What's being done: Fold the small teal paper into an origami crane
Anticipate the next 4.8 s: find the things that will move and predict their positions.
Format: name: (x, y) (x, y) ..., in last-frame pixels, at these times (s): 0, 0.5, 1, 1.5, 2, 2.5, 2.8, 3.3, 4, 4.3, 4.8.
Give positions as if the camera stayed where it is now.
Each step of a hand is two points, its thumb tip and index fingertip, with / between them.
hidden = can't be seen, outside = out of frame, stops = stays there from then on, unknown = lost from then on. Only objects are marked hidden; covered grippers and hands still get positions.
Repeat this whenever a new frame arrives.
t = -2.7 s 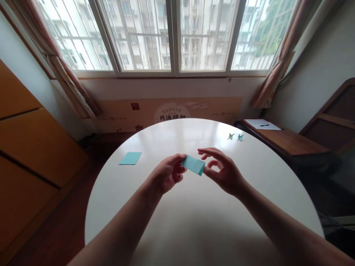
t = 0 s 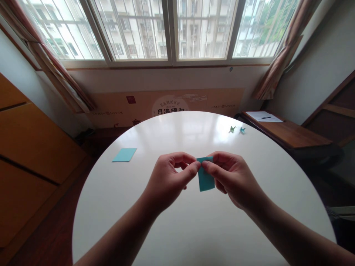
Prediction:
small folded teal paper: (206, 174) (203, 173) (202, 170) (204, 170) (204, 170) (202, 168) (204, 169) (202, 176) (173, 148) (186, 160) (198, 164)
left hand: (202, 166)/(199, 170) (202, 164)/(200, 167) (199, 162)/(198, 165) (200, 162)/(199, 166) (199, 162)/(198, 168) (198, 160)/(196, 165) (198, 161)/(197, 167) (195, 162)/(197, 167) (167, 138)/(163, 140) (182, 150)/(177, 155) (192, 150)/(191, 159)
right hand: (201, 164)/(202, 170) (204, 159)/(206, 164) (204, 158)/(206, 161) (206, 159)/(212, 164) (206, 158)/(208, 162) (205, 155)/(204, 157) (205, 157)/(207, 160) (198, 165)/(199, 168) (203, 157)/(202, 160) (200, 166)/(196, 145) (201, 159)/(204, 164)

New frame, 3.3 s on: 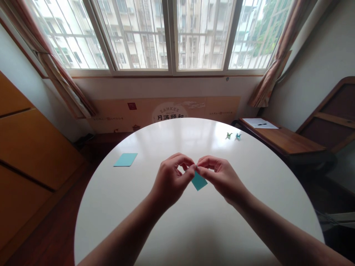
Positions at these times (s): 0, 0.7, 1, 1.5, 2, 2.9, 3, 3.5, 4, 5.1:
small folded teal paper: (199, 179) (173, 153) (185, 164) (195, 167) (198, 168) (204, 173) (204, 176) (204, 182) (207, 178) (207, 180)
left hand: (193, 166)/(195, 171) (168, 144)/(164, 146) (181, 155)/(176, 159) (190, 155)/(189, 163) (197, 163)/(194, 169) (195, 167)/(195, 163) (195, 172)/(198, 166) (196, 175)/(200, 171) (194, 173)/(199, 170) (195, 175)/(198, 173)
right hand: (195, 168)/(196, 172) (200, 161)/(200, 164) (197, 169)/(193, 151) (198, 163)/(201, 168) (198, 161)/(198, 166) (197, 164)/(200, 172) (196, 168)/(199, 176) (197, 172)/(197, 180) (199, 169)/(201, 179) (197, 172)/(199, 180)

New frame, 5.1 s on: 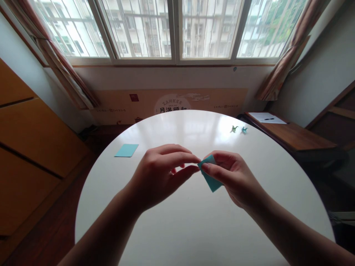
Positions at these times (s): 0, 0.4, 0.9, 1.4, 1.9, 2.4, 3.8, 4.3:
small folded teal paper: (211, 174) (212, 174) (213, 171) (209, 170) (210, 172) (212, 171) (178, 148) (198, 165)
left hand: (198, 168)/(201, 166) (197, 168)/(201, 165) (198, 163)/(197, 163) (199, 165)/(199, 169) (200, 165)/(201, 170) (202, 167)/(201, 172) (173, 138)/(170, 141) (197, 160)/(195, 164)
right hand: (200, 165)/(202, 173) (199, 166)/(202, 173) (203, 163)/(205, 171) (203, 162)/(205, 163) (208, 161)/(212, 165) (211, 159)/(214, 165) (206, 154)/(206, 158) (201, 169)/(201, 166)

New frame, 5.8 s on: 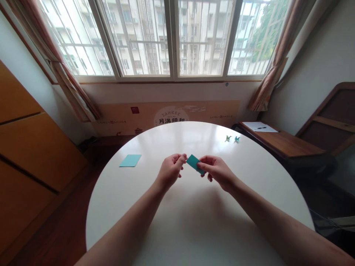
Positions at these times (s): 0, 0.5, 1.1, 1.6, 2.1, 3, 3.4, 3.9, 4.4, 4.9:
small folded teal paper: (195, 164) (190, 169) (191, 165) (191, 163) (196, 157) (192, 183) (201, 187) (198, 187) (196, 188) (197, 191)
left hand: (187, 155)/(189, 163) (188, 161)/(187, 163) (184, 159)/(183, 157) (185, 159)/(184, 157) (182, 160)/(178, 156) (182, 166)/(181, 161) (196, 195)/(198, 201) (194, 188)/(198, 191) (192, 186)/(193, 191) (191, 193)/(195, 201)
right hand: (196, 164)/(197, 166) (195, 164)/(193, 167) (196, 163)/(195, 165) (198, 160)/(196, 159) (204, 155)/(200, 155) (198, 176)/(197, 175) (200, 184)/(204, 185) (205, 190)/(200, 189) (204, 191)/(200, 191) (201, 199)/(196, 198)

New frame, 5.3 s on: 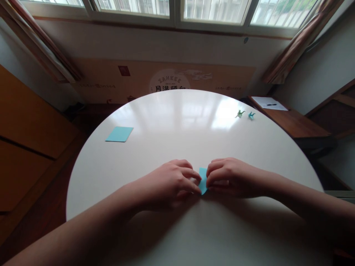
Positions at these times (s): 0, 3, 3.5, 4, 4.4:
right hand: (212, 190)/(207, 192) (205, 179)/(212, 180) stops

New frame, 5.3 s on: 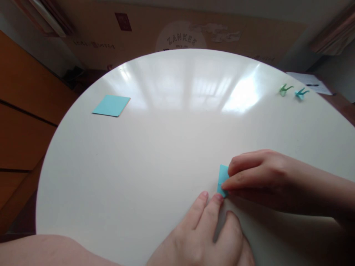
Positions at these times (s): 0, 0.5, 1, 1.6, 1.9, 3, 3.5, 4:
small folded teal paper: (223, 181) (222, 183) (224, 180) (227, 182) (231, 184) (216, 185) (213, 183) (221, 186)
left hand: (233, 243)/(237, 233) (230, 247)/(237, 233) (208, 208)/(216, 204) (207, 216)/(214, 210) (211, 215)/(219, 216) (233, 242)/(241, 212) (231, 241)/(232, 205) (235, 246)/(238, 203)

